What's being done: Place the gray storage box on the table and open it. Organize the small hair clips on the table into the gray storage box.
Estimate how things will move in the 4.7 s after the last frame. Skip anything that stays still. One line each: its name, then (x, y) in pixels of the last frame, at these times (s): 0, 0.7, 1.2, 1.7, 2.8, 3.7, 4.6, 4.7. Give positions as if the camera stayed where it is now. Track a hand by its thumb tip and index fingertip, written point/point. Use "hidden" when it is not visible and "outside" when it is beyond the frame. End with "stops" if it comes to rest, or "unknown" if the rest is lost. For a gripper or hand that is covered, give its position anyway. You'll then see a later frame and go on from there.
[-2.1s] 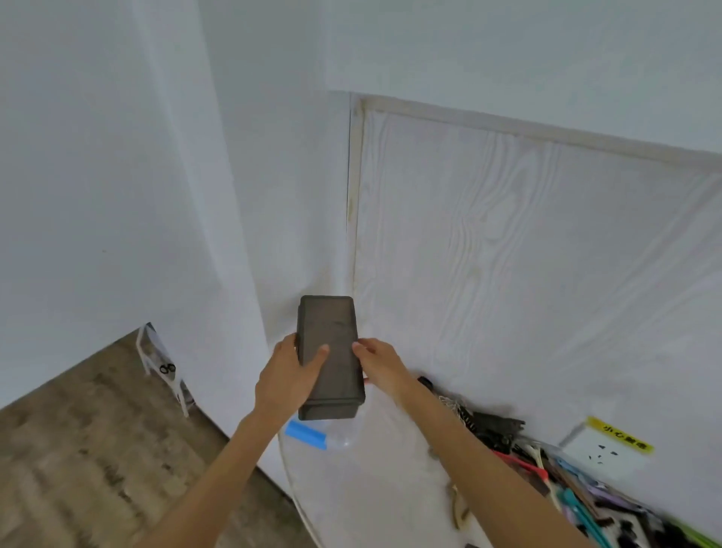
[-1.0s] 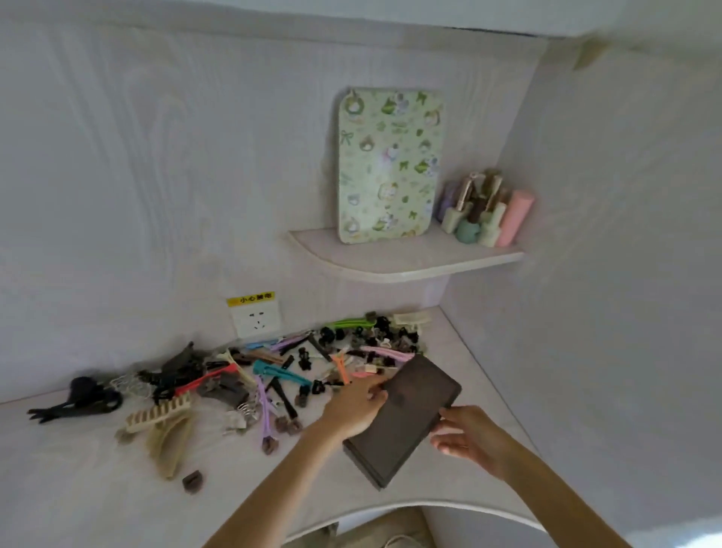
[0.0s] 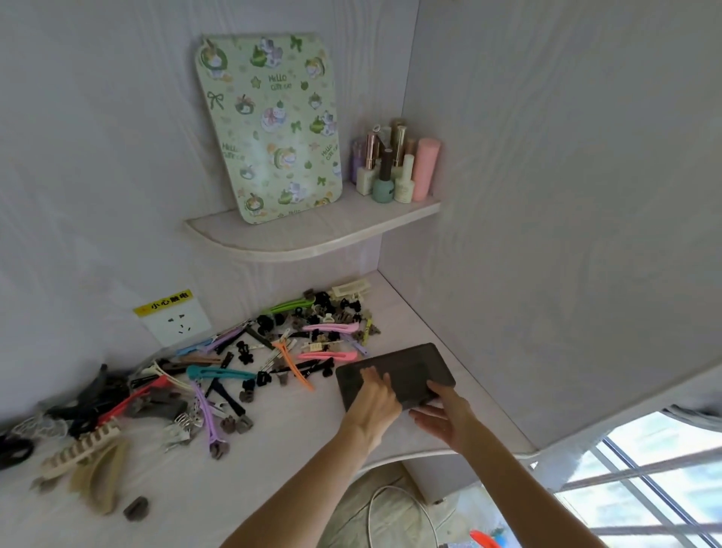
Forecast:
gray storage box: (396, 379) (410, 379) (420, 382) (412, 358) (373, 359) (375, 365) stops
left hand: (374, 421)/(389, 377) (365, 389)/(378, 372) (398, 372)/(409, 345) (392, 323)/(390, 301) (277, 386)/(288, 362) (235, 394)/(240, 369) (247, 402)/(246, 390) (250, 406)/(247, 386)
right hand: (421, 387)/(420, 398) (414, 386)/(429, 358) (431, 413)/(474, 358) (417, 410)/(420, 345) (374, 347)/(374, 318) (301, 344)/(285, 341) (311, 387)/(314, 372) (307, 386)/(312, 370)

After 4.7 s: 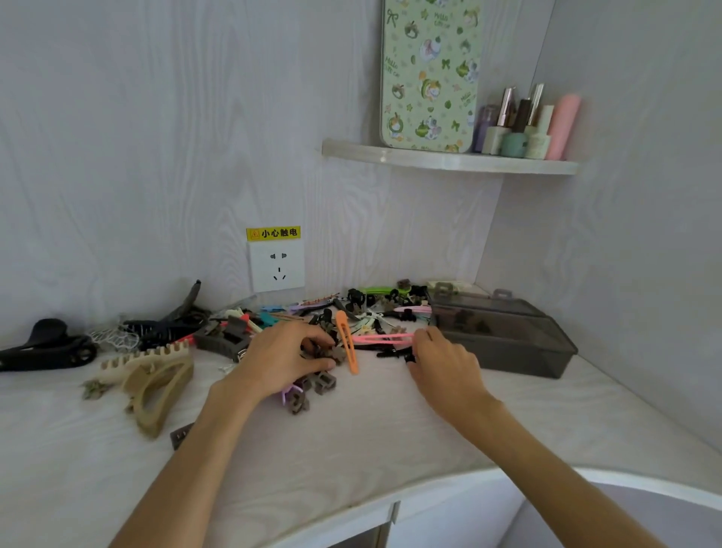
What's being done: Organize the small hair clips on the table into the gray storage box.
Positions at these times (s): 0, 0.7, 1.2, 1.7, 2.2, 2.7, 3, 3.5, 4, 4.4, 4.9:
small brown flower clip: hidden (408, 377) (408, 377) (407, 375) (338, 389) hidden hidden hidden hidden hidden hidden
left hand: (339, 362)/(337, 341) (334, 325)/(333, 304) (478, 296)/(467, 279) (345, 355)/(351, 348) (289, 399)/(305, 364) (306, 391)/(310, 368) (328, 339)/(325, 319) (479, 316)/(473, 298) (290, 336)/(299, 329) (311, 342)/(308, 321) (298, 320)/(295, 304)
right hand: (408, 355)/(415, 339) (405, 356)/(405, 337) (496, 323)/(484, 303) (390, 370)/(391, 354) (310, 393)/(307, 368) (337, 355)/(344, 350) (404, 332)/(409, 303) (506, 317)/(497, 296) (329, 337)/(319, 300) (320, 339)/(319, 316) (324, 340)/(308, 325)

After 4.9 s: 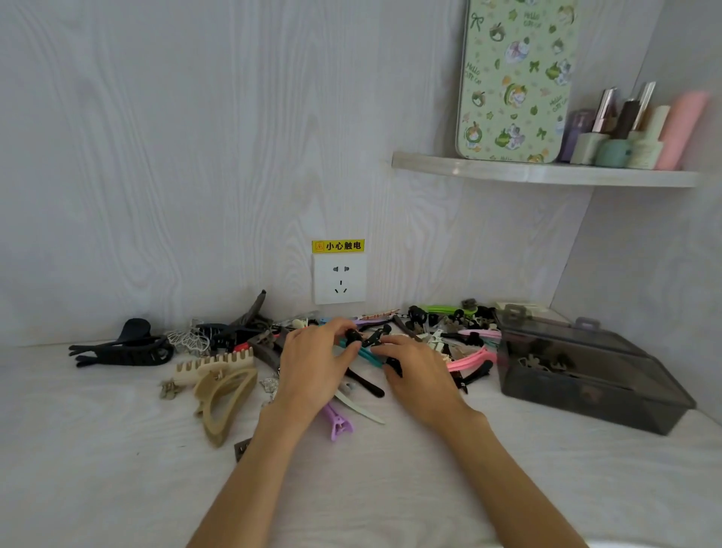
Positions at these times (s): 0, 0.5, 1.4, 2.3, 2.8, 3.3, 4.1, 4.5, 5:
long bright pink hair clip: (470, 360) (470, 360) (470, 360) (470, 360) (470, 360) (470, 360) (470, 360) (430, 373) (503, 395)
small cream claw clip: hidden hidden hidden hidden hidden hidden (411, 356) (409, 359) (388, 347)
left hand: (359, 338)/(356, 320) (402, 320)/(395, 312) (383, 342)/(396, 326) (370, 324)/(372, 312) (386, 312)/(380, 306) (550, 334)/(547, 317) (408, 358)/(412, 342) (420, 365)/(424, 354) (398, 344)/(400, 327)
right hand: (384, 360)/(368, 343) (462, 320)/(464, 303) (481, 321)/(464, 311) (418, 333)/(410, 327) (437, 302)/(433, 292) (572, 329)/(569, 321) (447, 352)/(443, 329) (449, 337)/(447, 331) (454, 351)/(443, 331)

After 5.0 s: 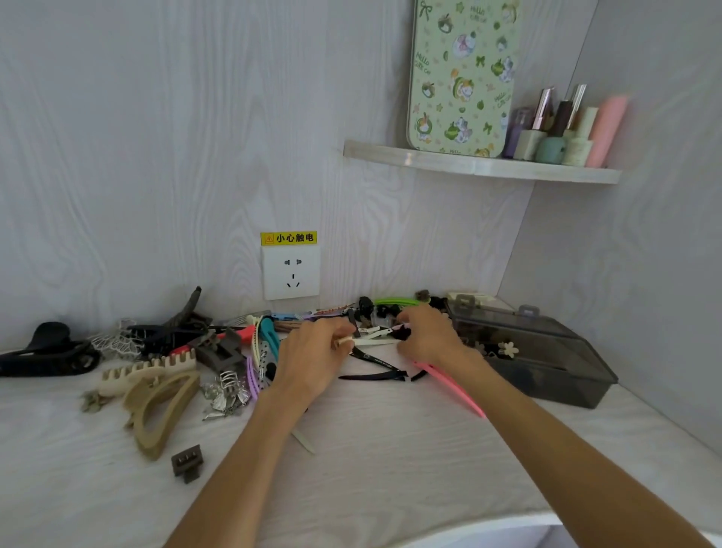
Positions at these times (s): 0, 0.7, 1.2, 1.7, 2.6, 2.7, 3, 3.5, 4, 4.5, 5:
tan large claw clip: (161, 411) (161, 411) (161, 411) (161, 411) (72, 440) (118, 438) (174, 432) stops
cream toothed claw clip: (148, 372) (148, 372) (148, 372) (148, 372) (153, 382) (153, 383) (155, 386) (162, 385) stops
small brown square claw clip: (187, 462) (187, 462) (187, 462) (190, 458) (47, 394) (58, 405) (74, 407) (61, 414) (115, 344) (99, 339) (433, 306)
small cream claw clip: (344, 340) (396, 314) (479, 348) stops
left hand: (353, 337)/(355, 320) (407, 311)/(406, 299) (465, 338)/(469, 309) (226, 462)/(223, 416) (47, 401)/(42, 389) (51, 412)/(51, 391) (106, 407)/(95, 356) (99, 400)/(105, 384) (159, 323)/(160, 307) (140, 318)/(144, 306) (458, 303)/(452, 295)
right hand: (409, 342)/(398, 322) (492, 306)/(490, 294) (517, 340)/(500, 326) (273, 391)/(258, 375) (71, 413)/(70, 405) (86, 398)/(119, 408) (149, 383)/(162, 391) (312, 344)/(291, 324) (240, 325)/(221, 316) (226, 325)/(216, 313) (496, 334)/(500, 322)

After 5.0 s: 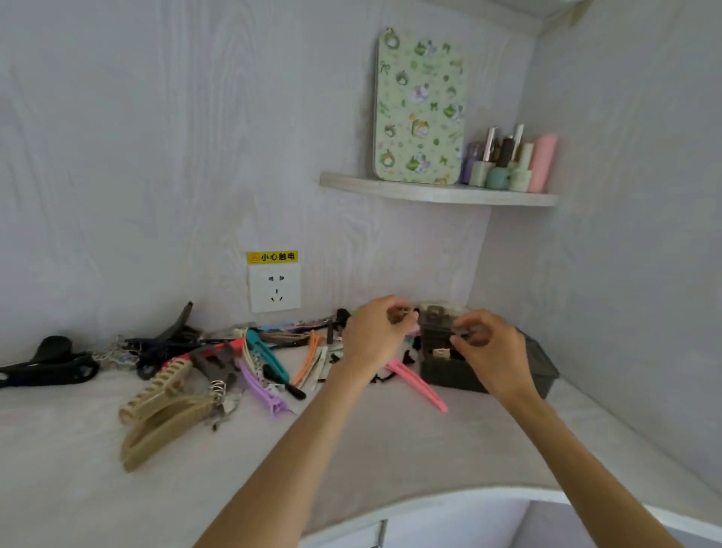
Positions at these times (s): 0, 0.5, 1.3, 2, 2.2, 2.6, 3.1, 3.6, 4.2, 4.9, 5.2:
tan large claw clip: (167, 431) (167, 431) (21, 433) (32, 450) stops
cream toothed claw clip: (156, 391) (156, 391) (144, 387) (93, 384) (78, 383) stops
long teal hair clip: (267, 355) (267, 355) (267, 355) (249, 362) (258, 371) stops
long red hair clip: hidden (213, 350) (213, 350) (213, 350) (223, 349) (192, 388) (199, 378) stops
left hand: (418, 311)/(414, 304) (447, 340)/(448, 322) (129, 390)/(163, 375) (160, 363)/(183, 365) (204, 344)/(218, 331) (185, 362)/(183, 359) (208, 340)/(222, 335) (207, 357)/(213, 347) (248, 372)/(244, 367) (248, 370)/(253, 360) (253, 342)/(257, 329)
right hand: (453, 338)/(455, 326) (470, 340)/(466, 332) (274, 405)/(276, 362) (269, 371)/(254, 358) (263, 341)/(247, 331) (216, 356)/(203, 333) (345, 317)/(328, 317) (313, 324)/(301, 311) (375, 323)/(361, 313) (322, 330)/(319, 331) (334, 326)/(334, 310)

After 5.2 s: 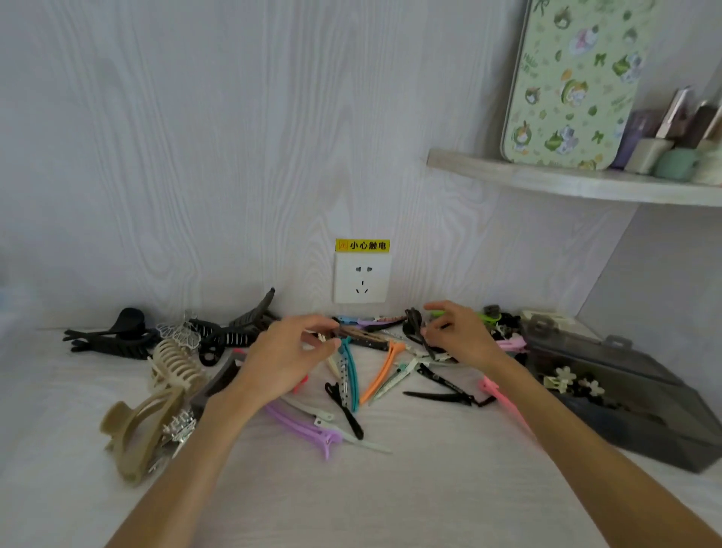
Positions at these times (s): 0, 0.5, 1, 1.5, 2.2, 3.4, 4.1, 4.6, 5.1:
left hand: (340, 343)/(343, 328) (447, 340)/(440, 334) (575, 356)/(557, 340) (335, 353)/(329, 334) (276, 337)/(285, 328) (250, 324)/(236, 332) (226, 328)/(210, 336) (425, 334)/(416, 343) (553, 367)/(548, 352)
right hand: (423, 329)/(423, 310) (497, 331)/(492, 323) (632, 373)/(603, 364) (403, 324)/(392, 299) (379, 352)/(367, 343) (436, 335)/(419, 330) (324, 333)/(301, 335) (470, 334)/(458, 326) (640, 393)/(625, 367)

